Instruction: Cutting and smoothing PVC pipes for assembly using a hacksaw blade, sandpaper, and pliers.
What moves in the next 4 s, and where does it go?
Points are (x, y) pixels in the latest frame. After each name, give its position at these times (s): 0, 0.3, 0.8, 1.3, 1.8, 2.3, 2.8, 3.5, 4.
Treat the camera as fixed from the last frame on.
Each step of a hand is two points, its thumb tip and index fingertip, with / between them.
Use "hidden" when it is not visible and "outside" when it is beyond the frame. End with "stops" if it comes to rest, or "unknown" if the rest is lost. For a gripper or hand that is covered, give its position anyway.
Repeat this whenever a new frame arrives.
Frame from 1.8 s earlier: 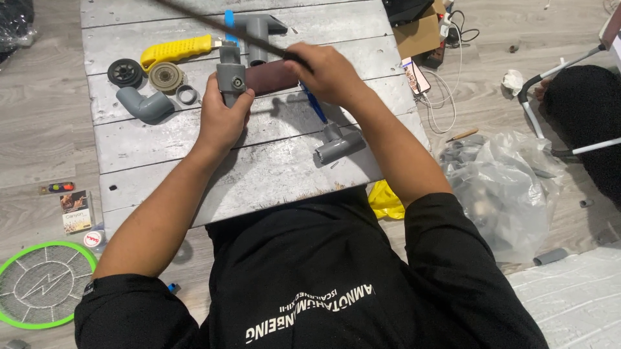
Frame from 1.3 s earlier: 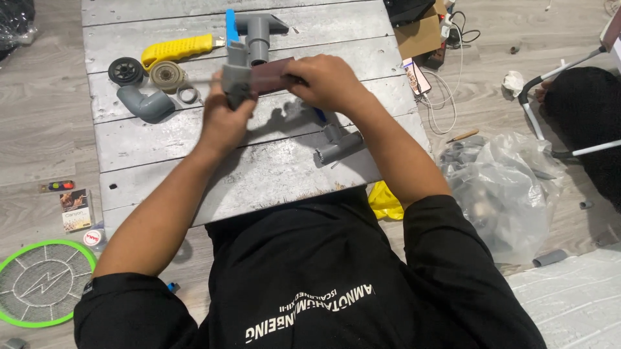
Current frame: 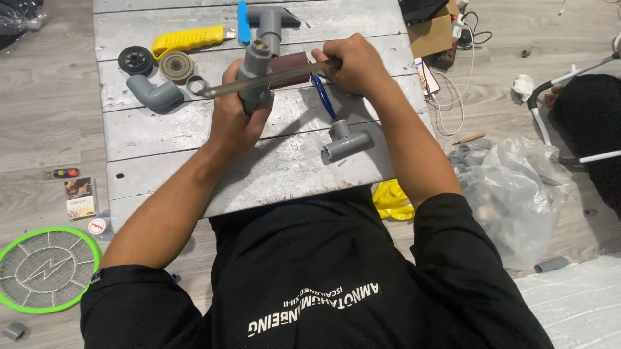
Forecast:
grey stepped PVC pipe assembly: (254, 75) (268, 82) (263, 82) (263, 81) (261, 82) (257, 84) (255, 86) (250, 90) (261, 92)
long metal file with black handle: (272, 79) (254, 105) (257, 106) (247, 106) (242, 109) (261, 101) (294, 86) (284, 93) (278, 103)
left hand: (272, 97)/(260, 65) (277, 104)/(265, 71) (276, 102)/(260, 79) (285, 107)/(277, 86) (283, 102)/(272, 99) (281, 103)/(277, 95) (276, 106)/(272, 104) (277, 109)/(272, 110) (279, 109)/(270, 112)
right hand: (316, 54)/(340, 69) (294, 62)/(299, 79) (299, 61)/(310, 80) (297, 63)/(309, 77) (293, 69)/(309, 81) (304, 59)/(318, 77) (325, 40)/(345, 59) (319, 41)/(338, 62) (317, 41)/(335, 64)

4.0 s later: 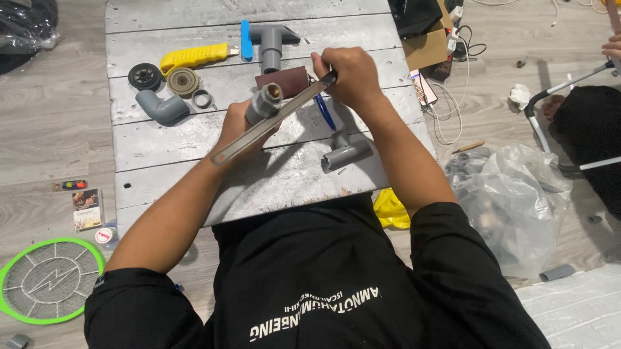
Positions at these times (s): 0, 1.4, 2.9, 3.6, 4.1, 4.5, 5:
grey stepped PVC pipe assembly: (263, 105) (235, 74) (241, 77) (269, 96) (266, 93) (249, 87) (250, 81)
long metal file with black handle: (279, 114) (307, 22) (286, 66) (243, 122) (238, 116) (285, 77) (289, 70)
left hand: (280, 120)/(271, 123) (256, 89)/(252, 94) (262, 105)/(258, 88) (279, 122)/(279, 109) (278, 121)/(280, 113) (269, 113)/(265, 117) (265, 105)/(261, 97)
right hand: (315, 56)/(333, 77) (323, 54)/(321, 57) (334, 51)/(339, 71) (311, 71)/(319, 90) (305, 75)/(315, 90) (337, 49)/(342, 71) (337, 47)/(351, 69)

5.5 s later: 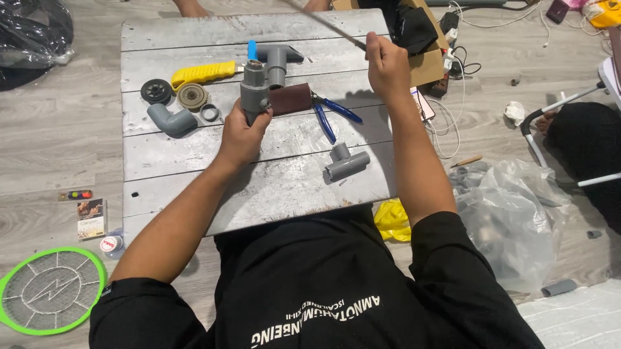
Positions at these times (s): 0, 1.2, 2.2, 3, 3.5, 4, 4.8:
grey stepped PVC pipe assembly: (254, 92) (270, 104) (276, 113) (280, 112) (283, 110) (285, 110) (271, 107)
long metal file with black handle: (335, 29) (322, 53) stops
blue-handled cutting pliers: (329, 111) (327, 94) (312, 100) (315, 97) stops
left hand: (269, 111)/(263, 105) (281, 123)/(264, 120) (288, 133)/(265, 124) (291, 131)/(277, 136) (291, 123)/(276, 135) (291, 120)/(282, 135) (282, 122)/(260, 114)
right hand: (371, 35)/(370, 64) (310, 102)/(314, 102) (306, 103)/(323, 89) (309, 98)/(324, 95) (325, 93)/(330, 94) (333, 91)/(332, 94) (312, 105)/(307, 81)

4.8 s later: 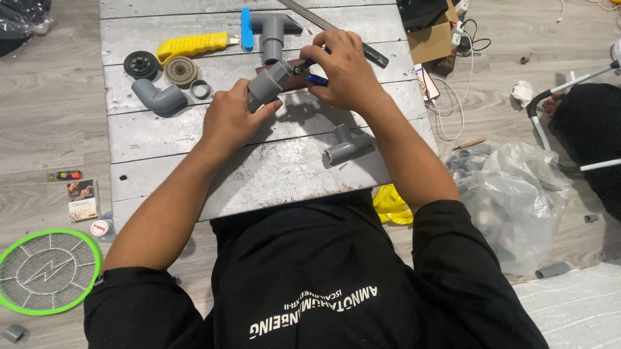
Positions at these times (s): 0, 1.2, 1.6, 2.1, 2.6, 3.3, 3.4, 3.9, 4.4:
grey stepped PVC pipe assembly: (267, 85) (266, 84) (255, 79) (257, 70) (251, 68) (251, 70) stops
blue-handled cutting pliers: (311, 72) (307, 65) (311, 57) (297, 59) (296, 61) (296, 63) (296, 63) (296, 66) (298, 70)
left hand: (278, 102)/(254, 93) (279, 107)/(265, 90) (268, 99)/(244, 88) (263, 93)/(251, 65) (255, 91)/(245, 58) (262, 92)/(240, 61) (261, 92)/(238, 61) (260, 93)/(239, 62) (266, 91)/(240, 64)
right hand: (311, 84)/(306, 57) (301, 74)/(314, 61) (296, 75)/(311, 52) (294, 83)/(304, 47) (292, 86)/(302, 50) (292, 87)/(301, 54) (292, 86)/(300, 52) (290, 88)/(297, 62) (289, 91)/(296, 71)

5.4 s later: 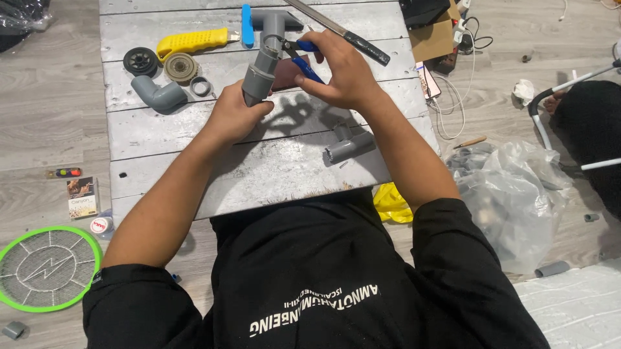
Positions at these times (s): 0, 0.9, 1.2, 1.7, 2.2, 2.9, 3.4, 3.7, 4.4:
blue-handled cutting pliers: (303, 56) (300, 69) (300, 67) (301, 64) (309, 66) (302, 60) (303, 65) (307, 65) (305, 54)
left hand: (269, 105)/(270, 94) (263, 99)/(254, 88) (265, 100)/(256, 87) (265, 106)/(262, 90) (275, 117)/(274, 109) (262, 99)/(251, 77) (252, 97)/(240, 70) (257, 99)/(242, 75) (266, 96)/(257, 92)
right hand: (297, 77)/(301, 42) (295, 88)/(297, 66) (295, 84)/(302, 65) (301, 79)/(307, 58) (304, 77)/(316, 60) (300, 83)/(304, 50) (299, 86)/(303, 64) (301, 81)/(308, 59) (301, 72)/(304, 44)

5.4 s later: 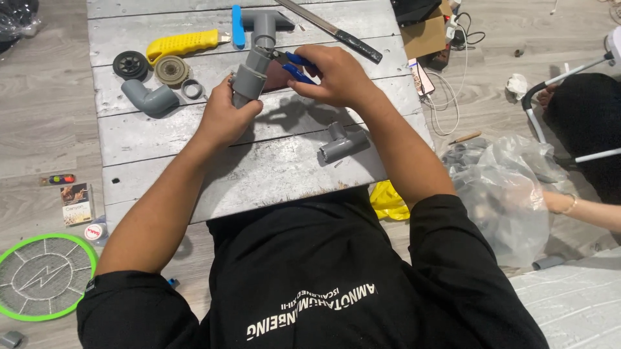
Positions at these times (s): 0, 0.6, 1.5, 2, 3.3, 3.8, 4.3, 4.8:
left hand: (257, 102)/(254, 88) (265, 102)/(257, 90) (268, 109)/(267, 98) (265, 104)/(258, 94) (263, 108)/(256, 96) (262, 106)/(260, 98) (263, 110)/(264, 98) (267, 106)/(262, 95)
right hand: (290, 84)/(292, 60) (296, 77)/(296, 50) (288, 85)/(293, 61) (288, 85)/(292, 61) (296, 82)/(289, 47) (296, 77)/(295, 53) (294, 78)/(290, 55) (290, 84)/(285, 47)

